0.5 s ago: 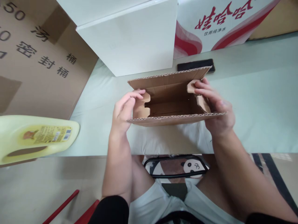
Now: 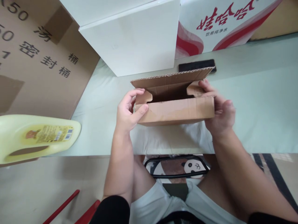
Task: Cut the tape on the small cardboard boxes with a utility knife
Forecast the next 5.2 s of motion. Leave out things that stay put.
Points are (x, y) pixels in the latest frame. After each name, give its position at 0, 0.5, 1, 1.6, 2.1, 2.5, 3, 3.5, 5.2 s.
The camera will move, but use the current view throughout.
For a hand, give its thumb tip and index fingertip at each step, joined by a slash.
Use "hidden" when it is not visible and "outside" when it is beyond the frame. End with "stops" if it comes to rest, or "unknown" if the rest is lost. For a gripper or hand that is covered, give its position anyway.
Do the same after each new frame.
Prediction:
small brown cardboard box: (173, 100) (173, 103) (174, 103) (175, 101) (175, 101) (173, 100) (174, 103) (172, 113) (167, 112)
left hand: (148, 107)/(143, 94) (148, 107)/(147, 97) (159, 125)/(158, 101) (162, 123)/(159, 98) (162, 123)/(159, 98) (156, 120)/(151, 99) (151, 123)/(148, 101) (131, 105)/(139, 97) (131, 99)/(132, 104)
right hand: (216, 102)/(199, 98) (203, 108)/(203, 90) (204, 105)/(195, 100) (203, 102)/(197, 94) (194, 123)/(197, 93) (193, 118)/(196, 94) (197, 117)/(198, 94) (216, 112)/(205, 81) (200, 101)/(189, 93)

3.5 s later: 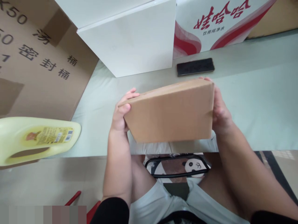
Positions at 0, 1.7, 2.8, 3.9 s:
left hand: (129, 106)/(138, 97) (130, 99)/(131, 104) (166, 117)/(171, 109) (159, 111)/(164, 106)
right hand: (214, 110)/(202, 80) (198, 99)/(187, 92) (183, 111)/(180, 91) (203, 100)/(206, 87)

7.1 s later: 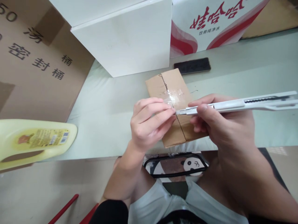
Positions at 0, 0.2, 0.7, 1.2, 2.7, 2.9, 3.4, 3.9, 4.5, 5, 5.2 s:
small brown cardboard box: (174, 106) (174, 106) (174, 106) (174, 106) (180, 111) stops
white utility knife: (235, 105) (236, 104) (240, 100) (241, 100) (231, 113) (225, 113) (217, 114) (214, 117) (213, 117) stops
left hand: (174, 114)/(175, 115) (173, 116)/(175, 119) (119, 106)/(130, 123) (121, 106)/(115, 108) (183, 121)/(179, 109) stops
right hand: (191, 101)/(190, 110) (193, 98)/(192, 109) (204, 92)/(198, 103) (203, 91)/(199, 101) (195, 104)/(194, 103) (194, 105)/(192, 104) (192, 108)/(189, 104) (190, 110)/(189, 107) stops

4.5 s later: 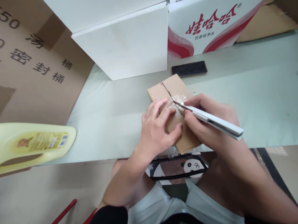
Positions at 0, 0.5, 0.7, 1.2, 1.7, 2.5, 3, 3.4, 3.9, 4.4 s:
white utility knife: (208, 118) (206, 118) (207, 118) (208, 119) (208, 119) (212, 119) (213, 121) (211, 120) (213, 121) (219, 122)
right hand: (187, 113)/(185, 110) (187, 113)/(183, 109) (188, 114)/(185, 110) (189, 114)/(186, 111) (188, 115)/(185, 111) (190, 116)/(188, 113) (190, 116)/(190, 115) (190, 116)/(188, 114) (191, 117)/(189, 116) (194, 118)/(193, 118)

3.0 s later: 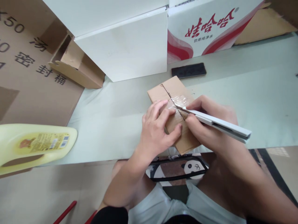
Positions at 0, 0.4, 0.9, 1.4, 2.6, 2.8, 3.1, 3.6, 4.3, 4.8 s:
small brown cardboard box: (177, 114) (177, 115) (177, 114) (177, 114) (161, 117) (151, 114) (155, 106) (153, 100) (157, 95) (153, 96)
white utility knife: (212, 121) (210, 121) (213, 121) (218, 123) (203, 102) (198, 105) (194, 105) (197, 95) stops
left hand: (180, 124)/(175, 113) (180, 124)/(175, 113) (180, 123)/(174, 113) (180, 123)/(175, 113) (155, 118)/(140, 105) (139, 111)/(127, 99) (126, 109)/(127, 100) (126, 103)/(127, 104) (120, 100)/(126, 95) (137, 106)/(129, 94)
right hand: (190, 117)/(190, 116) (190, 117)/(188, 115) (191, 118)/(189, 116) (194, 119)/(193, 119) (198, 102)/(199, 95) (197, 109)/(194, 98) (197, 107)/(189, 101) (187, 111)/(178, 104) (178, 108)/(186, 97) (179, 108)/(187, 105)

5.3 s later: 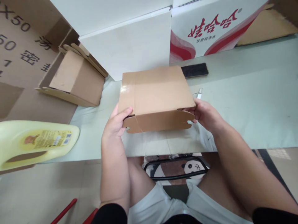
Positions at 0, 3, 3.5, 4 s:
small brown cardboard box: (157, 100) hidden hidden (172, 125)

